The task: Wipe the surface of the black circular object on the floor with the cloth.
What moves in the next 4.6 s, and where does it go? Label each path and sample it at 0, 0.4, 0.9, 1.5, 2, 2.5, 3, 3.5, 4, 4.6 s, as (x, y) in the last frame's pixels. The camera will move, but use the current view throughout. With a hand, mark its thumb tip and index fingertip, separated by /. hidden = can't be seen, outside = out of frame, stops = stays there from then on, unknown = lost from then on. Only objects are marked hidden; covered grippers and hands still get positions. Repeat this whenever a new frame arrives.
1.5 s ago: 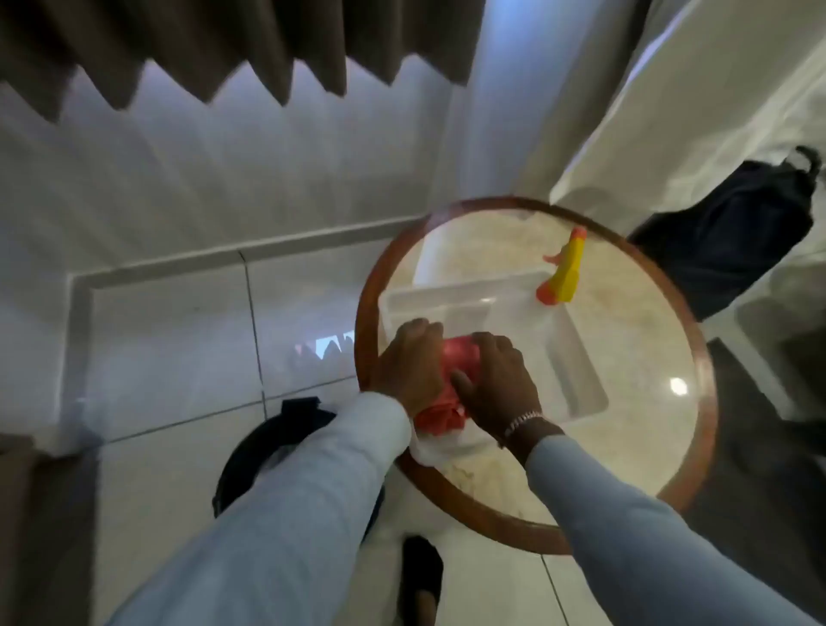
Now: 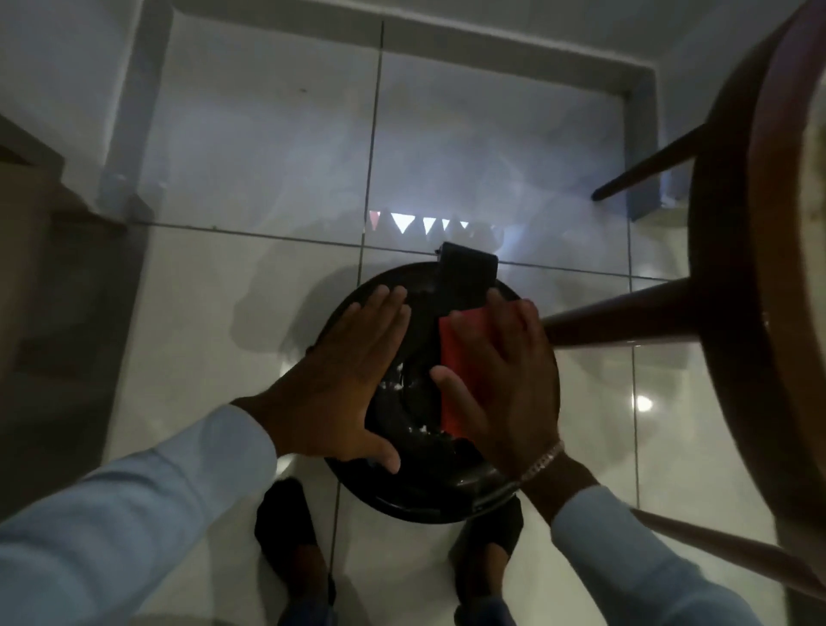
red cloth: (483, 368) (491, 369) (467, 339) (482, 361) (450, 337) (422, 382) (446, 391) (449, 387) (448, 379) (501, 396)
left hand: (410, 463)/(405, 306) (408, 468)/(408, 304) (411, 445)/(373, 297) (417, 438)/(368, 292) (398, 447)/(361, 293) (388, 448)/(354, 296) (384, 451)/(354, 299) (384, 452)/(354, 298) (385, 453)/(355, 299) (449, 420)/(367, 308)
right hand: (441, 366)/(467, 307) (456, 340)/(486, 303) (417, 339)/(437, 286) (443, 376)/(458, 315) (409, 337)/(418, 291) (389, 433)/(377, 376) (415, 442)/(403, 378) (402, 430)/(398, 383) (396, 415)/(399, 379) (477, 409)/(470, 383)

